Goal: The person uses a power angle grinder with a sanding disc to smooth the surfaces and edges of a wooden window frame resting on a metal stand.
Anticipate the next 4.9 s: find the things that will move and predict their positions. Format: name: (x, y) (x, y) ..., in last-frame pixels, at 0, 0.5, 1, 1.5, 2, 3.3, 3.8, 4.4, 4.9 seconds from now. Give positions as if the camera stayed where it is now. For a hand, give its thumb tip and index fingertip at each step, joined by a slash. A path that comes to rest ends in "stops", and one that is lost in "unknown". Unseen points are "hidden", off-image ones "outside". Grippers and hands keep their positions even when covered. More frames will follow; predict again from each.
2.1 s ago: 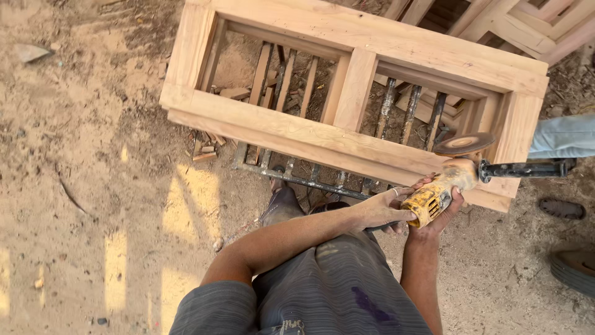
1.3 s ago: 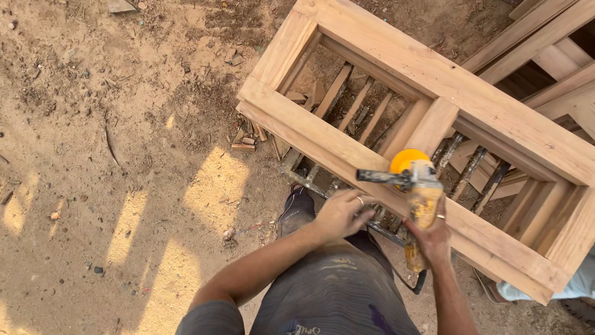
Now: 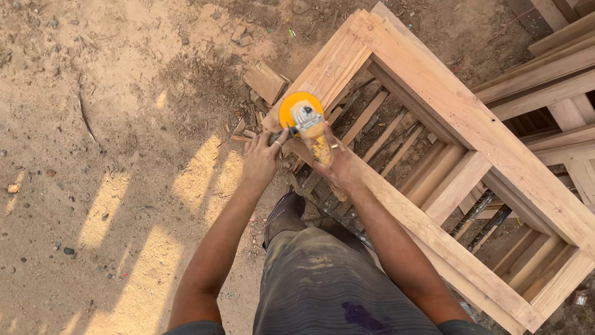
yellow angle grinder with sanding disc: (314, 137) (359, 172) (321, 119) (369, 51) (397, 75) (347, 89) (331, 114) (292, 163) (324, 111)
left hand: (279, 147)/(287, 131) (312, 187)/(330, 164) (288, 136)/(296, 118) (328, 44)/(344, 33) (349, 70)/(375, 56) (307, 94)/(320, 78) (292, 126)/(302, 107) (257, 185)/(261, 167) (289, 125)/(296, 107)
right hand: (314, 165)/(329, 122) (350, 193)/(378, 156) (324, 126)/(335, 107) (372, 41)/(389, 35) (402, 70)/(418, 63) (349, 86)/(363, 71) (331, 113)/(344, 96) (293, 167)/(302, 142) (327, 106)/(338, 89)

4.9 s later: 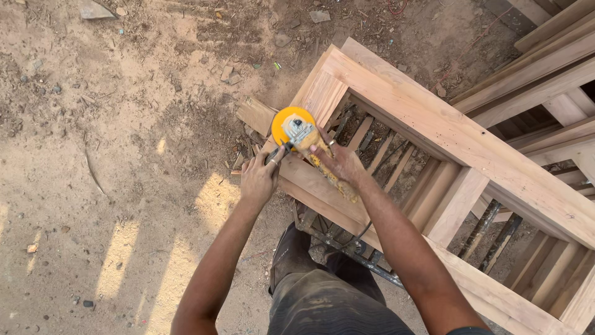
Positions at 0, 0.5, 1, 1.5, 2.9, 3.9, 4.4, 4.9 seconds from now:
yellow angle grinder with sanding disc: (311, 149) (337, 93) (356, 102) (339, 121) (441, 157) (335, 88) (330, 111) (314, 138)
left hand: (279, 165)/(284, 147) (296, 101)/(309, 84) (310, 106)/(329, 92) (294, 128)/(312, 112) (410, 143)/(432, 132) (289, 92)/(307, 76) (284, 118)/(302, 100) (272, 147)/(285, 130)
right hand: (313, 146)/(323, 126) (339, 89)/(351, 75) (359, 98)/(373, 86) (341, 118)/(354, 102) (454, 157)/(467, 159) (335, 81)/(350, 70) (330, 108)/(346, 96) (314, 138)/(327, 120)

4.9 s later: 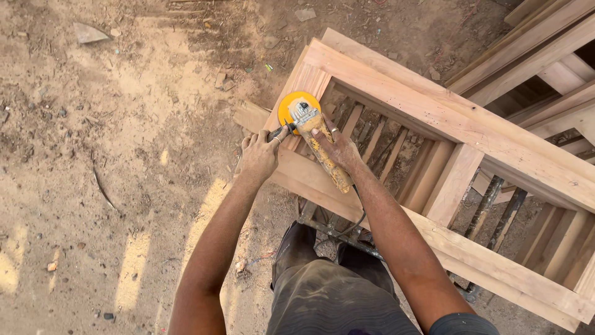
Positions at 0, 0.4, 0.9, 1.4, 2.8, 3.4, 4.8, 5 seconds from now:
yellow angle grinder with sanding disc: (314, 134) (301, 164) (290, 190) (298, 191) (308, 185) (345, 97) (332, 112) (322, 108)
left hand: (275, 147)/(286, 128) (265, 183)/(274, 166) (257, 216)/(261, 198) (263, 211)/(270, 194) (275, 203)/(280, 184) (303, 100)/(316, 83) (288, 119)/(302, 98) (283, 111)/(292, 95)
right hand: (315, 133)/(326, 115) (302, 166)/(312, 147) (288, 195)/(296, 172) (297, 196)/(308, 172) (307, 188)/(316, 167) (344, 85)/(358, 77) (333, 106)/(348, 97) (323, 106)/(333, 93)

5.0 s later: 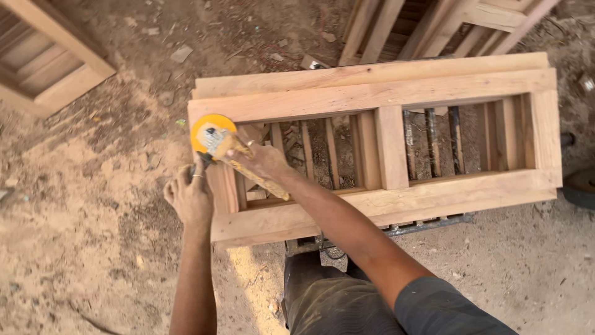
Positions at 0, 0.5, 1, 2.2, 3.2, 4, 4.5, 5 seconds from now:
yellow angle grinder with sanding disc: (234, 153) (349, 118) (395, 116) (413, 206) (379, 236) (483, 234) (455, 219) (458, 211)
left hand: (201, 177)/(200, 159) (312, 122)/(320, 105) (359, 116)/(371, 99) (373, 217)/(382, 200) (347, 252)/(350, 236) (443, 251)/(459, 231) (436, 243)/(441, 225) (426, 231)/(436, 213)
right hand: (231, 155)/(237, 131) (354, 112)/(363, 111) (403, 110)/(405, 115) (421, 207)/(418, 189) (389, 243)/(386, 216) (491, 242)/(486, 220) (471, 220)/(464, 199) (467, 214)/(461, 190)

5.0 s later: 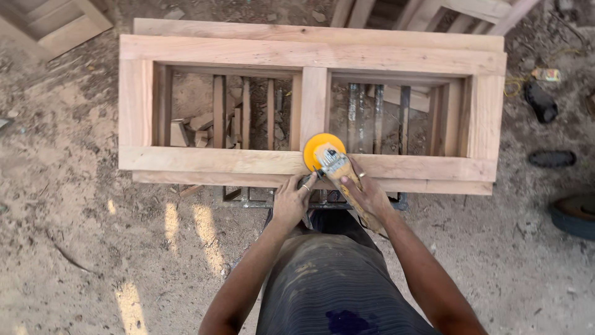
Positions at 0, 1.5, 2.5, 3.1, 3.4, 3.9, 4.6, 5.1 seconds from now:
yellow angle grinder with sanding disc: (341, 175) (282, 73) (318, 122) (322, 160) (324, 176) (293, 196) (375, 207) (474, 229)
left hand: (308, 192)/(316, 173) (247, 81)/(256, 65) (281, 132)/(292, 114) (286, 170)/(294, 154) (287, 188)/(297, 170) (259, 214)/(264, 194) (332, 214)/(351, 198) (430, 228)/(457, 215)
right hand: (344, 177)/(353, 155) (279, 70)/(296, 56) (318, 118)/(333, 106) (321, 159)/(333, 140) (326, 178)/(336, 158) (291, 200)/(304, 176) (380, 213)/(389, 196) (482, 237)/(483, 223)

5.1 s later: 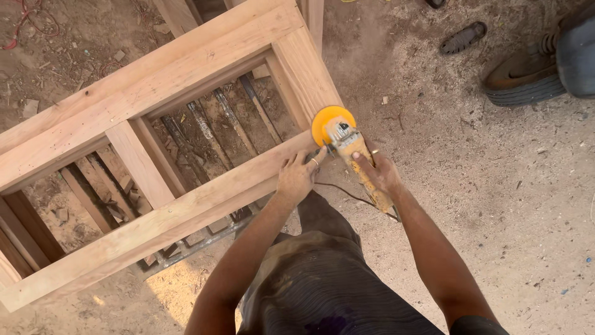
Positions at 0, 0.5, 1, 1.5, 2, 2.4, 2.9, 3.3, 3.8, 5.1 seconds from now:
yellow angle grinder with sanding disc: (351, 151) (371, 176) (297, 88) (236, 61) (279, 40) (294, 65) (290, 133) (304, 148) (333, 195) (264, 52)
left hand: (313, 173)/(326, 148) (324, 182)/(347, 163) (253, 100)/(273, 78) (201, 76)/(206, 50) (236, 54)/(248, 27) (250, 78)/(267, 52) (248, 141)/(265, 119) (268, 161)/(281, 136) (289, 198)/(309, 179) (223, 60)/(238, 35)
right hand: (359, 154)/(365, 137) (377, 179)/(386, 165) (298, 88)/(309, 82) (233, 57)/(253, 46) (277, 37)/(291, 52) (291, 60)/(307, 54) (290, 134)/(301, 140) (305, 147)/(320, 132) (335, 194)/(347, 178) (264, 48)/(285, 39)

